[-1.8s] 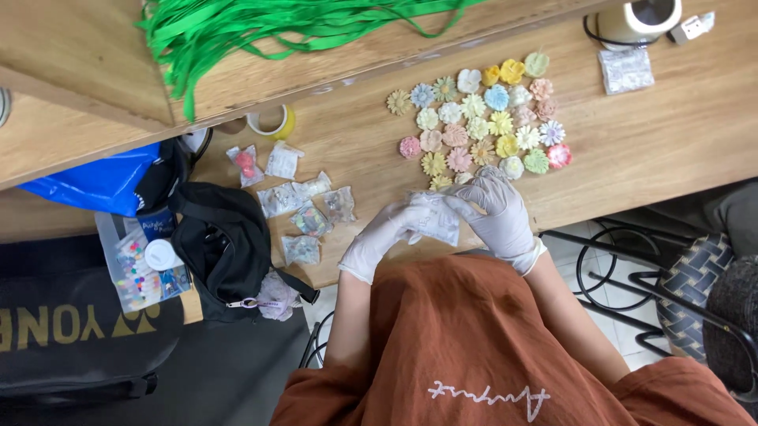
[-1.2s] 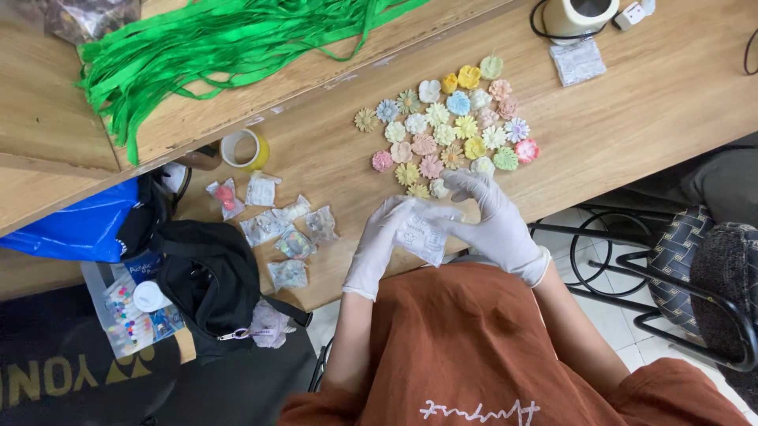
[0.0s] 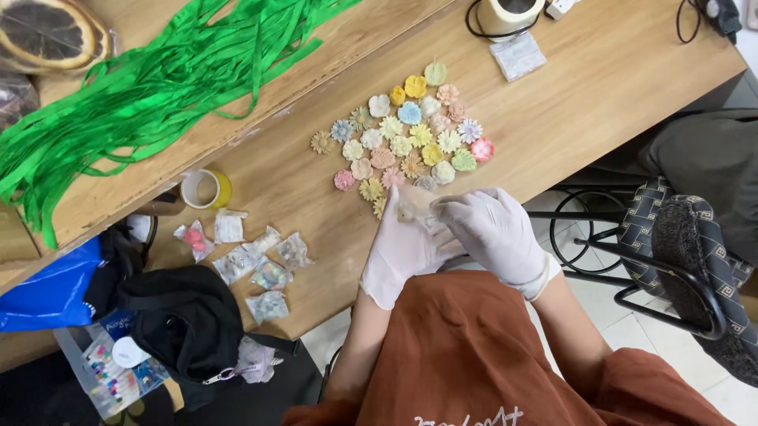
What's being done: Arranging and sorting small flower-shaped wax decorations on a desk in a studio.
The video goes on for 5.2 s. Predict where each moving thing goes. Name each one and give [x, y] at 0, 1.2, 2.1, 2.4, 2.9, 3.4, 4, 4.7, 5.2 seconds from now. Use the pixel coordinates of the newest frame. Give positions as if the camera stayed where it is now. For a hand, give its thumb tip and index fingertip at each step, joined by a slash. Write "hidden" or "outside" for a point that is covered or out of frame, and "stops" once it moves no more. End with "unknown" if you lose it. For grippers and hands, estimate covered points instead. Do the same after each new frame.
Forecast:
clear plastic bag with printed label: [424, 215] [372, 203] [361, 277] [347, 299] [321, 294] [289, 287] [279, 296] [282, 296] [265, 304]
beige wax flower: hidden [358, 214] [354, 280] [341, 299] [312, 299] [304, 290] [377, 224] [353, 227] [353, 227]
pink wax flower: [345, 180] [345, 180] [345, 180] [345, 180] [345, 180] [345, 180] [345, 180] [345, 180] [328, 188]
left hand: [391, 187]/[449, 196] [347, 204]/[355, 156] [329, 281]/[324, 235] [314, 304]/[319, 263] [285, 300]/[294, 268] [269, 297]/[273, 277] [243, 306]/[259, 289] [255, 307]/[263, 287] [237, 319]/[241, 299]
right hand: [444, 221]/[443, 211] [411, 263]/[420, 250] [387, 278]/[371, 270] [363, 295]/[336, 279] [333, 299]/[313, 275] [319, 278]/[305, 270] [386, 226]/[383, 225] [379, 232]/[389, 225] [344, 187]/[329, 177]

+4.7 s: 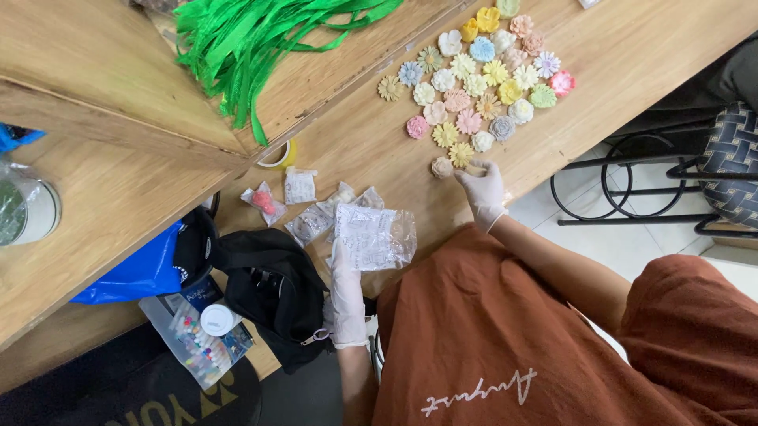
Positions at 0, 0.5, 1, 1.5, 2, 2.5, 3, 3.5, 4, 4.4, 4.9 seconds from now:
clear plastic bag with printed label: [373, 237] [359, 244] [367, 242] [358, 249] [403, 212] [453, 234] [467, 158] [523, 111] [555, 89] [617, 81] [691, 120]
pink wax flower: [417, 127] [395, 128] [411, 142] [403, 152] [416, 151] stops
left hand: [348, 248]/[349, 230] [335, 260]/[330, 242] [346, 257]/[340, 235] [335, 264]/[327, 244] [374, 196]/[381, 194] [436, 210]/[429, 210] [435, 181]/[422, 172] [509, 116]/[492, 111] [560, 92]/[509, 75] [632, 91]/[608, 63] [707, 108]/[667, 64]
right hand: [454, 171]/[460, 166] [417, 124]/[397, 116] [429, 140]/[399, 130] [415, 148]/[407, 124] [408, 187]/[405, 188] [452, 200]/[453, 201] [490, 144]/[485, 152] [534, 86]/[524, 81] [564, 70]/[555, 61] [609, 63]/[599, 58] [674, 75]/[683, 44]

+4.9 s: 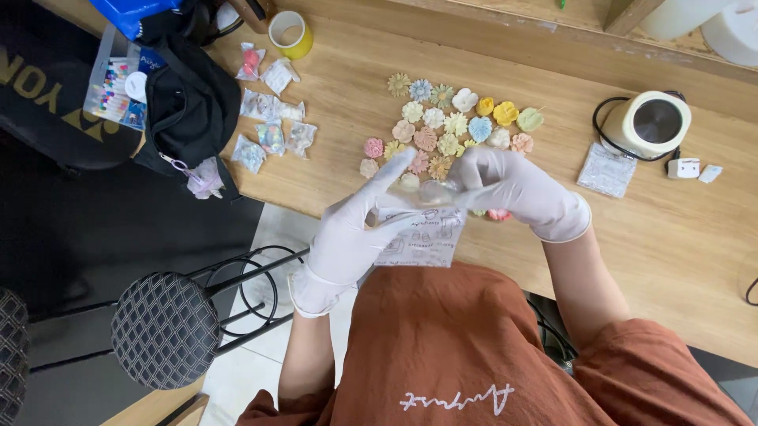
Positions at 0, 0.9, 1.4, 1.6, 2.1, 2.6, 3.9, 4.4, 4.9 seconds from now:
clear plastic bag with printed label: [420, 232] [445, 211] [456, 231] [459, 226] [456, 225] [452, 204] [462, 209] [464, 196] [484, 181]
left hand: [419, 224]/[411, 164] [425, 212]/[422, 191] [447, 231]/[453, 203] [447, 237]/[455, 204] [443, 213]/[441, 180] [436, 194]/[427, 174] [449, 182]/[451, 164] [429, 160]/[440, 143] [442, 140]/[444, 162]
right hand: [461, 206]/[484, 190] [482, 207]/[483, 187] [480, 237]/[462, 194] [479, 228]/[471, 199] [492, 194]/[484, 184] [483, 201]/[475, 180] [470, 176]/[470, 169] [465, 148]/[483, 153] [519, 123]/[529, 155]

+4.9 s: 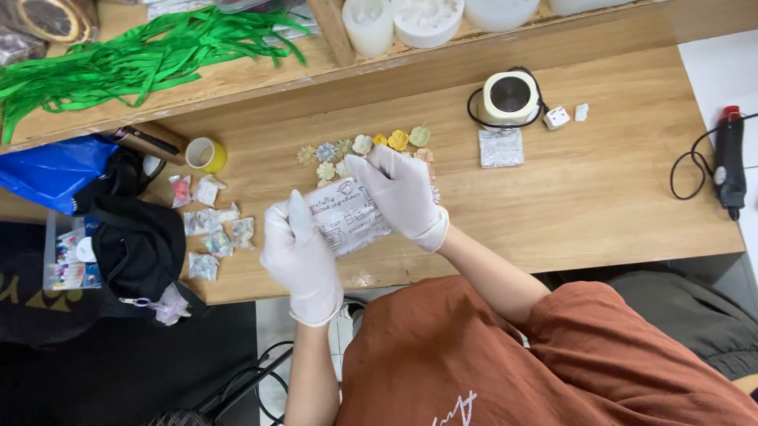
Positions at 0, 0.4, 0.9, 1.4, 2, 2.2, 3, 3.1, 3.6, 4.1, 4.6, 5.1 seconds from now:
clear plastic bag with printed label: [347, 215] [354, 196] [372, 199] [392, 202] [414, 200] [491, 169] [504, 144] [505, 141] [503, 143] [498, 140] [500, 141] [462, 157]
left hand: [297, 198]/[309, 214] [311, 186]/[319, 197] [328, 187]/[332, 195] [351, 187]/[352, 192] [366, 199]/[365, 204] [342, 229]/[348, 245] [328, 262]/[339, 276] [330, 261]/[340, 276] [330, 264]/[340, 279] [330, 266]/[339, 280] [332, 266]/[341, 279] [319, 287]/[328, 295]
right hand: [353, 163]/[375, 183] [367, 150]/[364, 156] [382, 166]/[378, 166] [400, 159]/[380, 172] [428, 174]/[427, 181] [505, 154]/[503, 165] [517, 143]/[533, 131] [498, 155]/[504, 137] [481, 166]/[491, 142] [472, 160]/[484, 136] [472, 161]/[482, 135] [460, 168]/[468, 142]

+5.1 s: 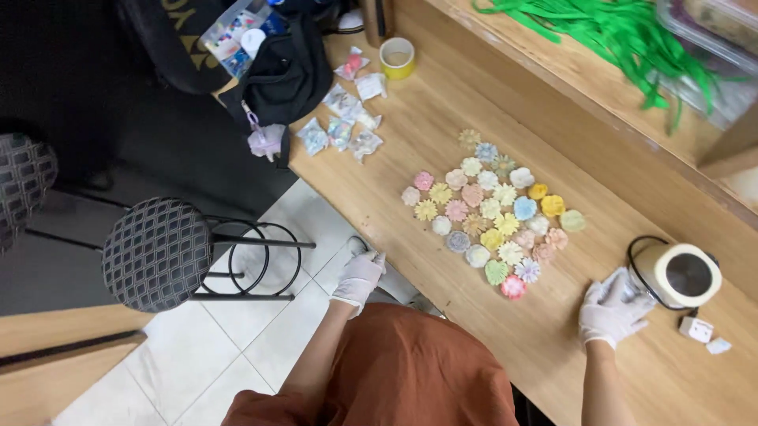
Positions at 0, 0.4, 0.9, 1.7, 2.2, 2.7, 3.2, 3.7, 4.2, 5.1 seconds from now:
clear plastic bag with printed label: [621, 288] [616, 288] [642, 293] stops
clear plastic bag with printed label: [371, 86] [371, 86] [371, 86] [371, 86] [387, 110] [356, 127] [345, 178] [339, 176] [330, 160] [350, 159]
round cream wax decoration: hidden hidden hidden hidden [395, 111] [361, 131] [349, 182] [341, 179] [333, 163] [347, 158]
left hand: [383, 252]/[381, 263] [369, 249]/[366, 260] [275, 175]/[240, 199] [328, 96]/[326, 95] [387, 116]/[389, 110] [352, 136]/[370, 126] [342, 179]/[359, 166] [340, 170]/[353, 165] [338, 165]/[350, 158] [344, 150]/[355, 138]
right hand: [593, 284]/[625, 270] [594, 289]/[632, 285] [594, 305]/[617, 295] [429, 191]/[440, 179] [432, 248]/[443, 243] [363, 132]/[384, 116] [363, 181]/[362, 179] [350, 174]/[356, 167] [336, 159]/[335, 147] [373, 176]/[370, 178]

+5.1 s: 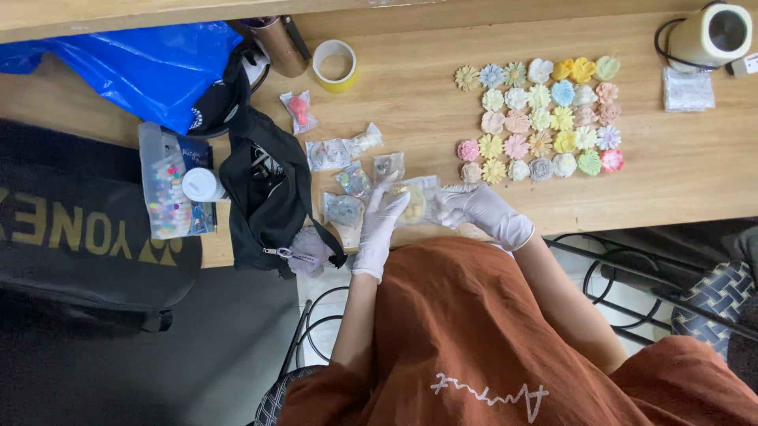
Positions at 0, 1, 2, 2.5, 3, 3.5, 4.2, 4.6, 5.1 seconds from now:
clear plastic bag with printed label: [417, 201] [518, 191] [477, 231] [484, 229] [558, 178] [594, 144] [584, 141] [621, 163] [671, 140]
round cream wax decoration: [409, 202] [500, 193] [625, 86] [626, 80] [642, 77] stops
left hand: [405, 198]/[397, 178] [494, 177]/[492, 169] [445, 227]/[448, 226] [455, 222]/[454, 222] [518, 163]/[517, 171] [549, 121]/[540, 127] [534, 108]/[514, 80] [582, 159]/[571, 93] [601, 145]/[598, 136]
right hand: [446, 196]/[437, 199] [526, 197]/[518, 188] [642, 81]/[637, 89] [640, 84]/[643, 76] [642, 100]/[612, 103] [598, 117]/[563, 123] [562, 121]/[557, 136] [611, 101]/[590, 93] [670, 130]/[656, 112]

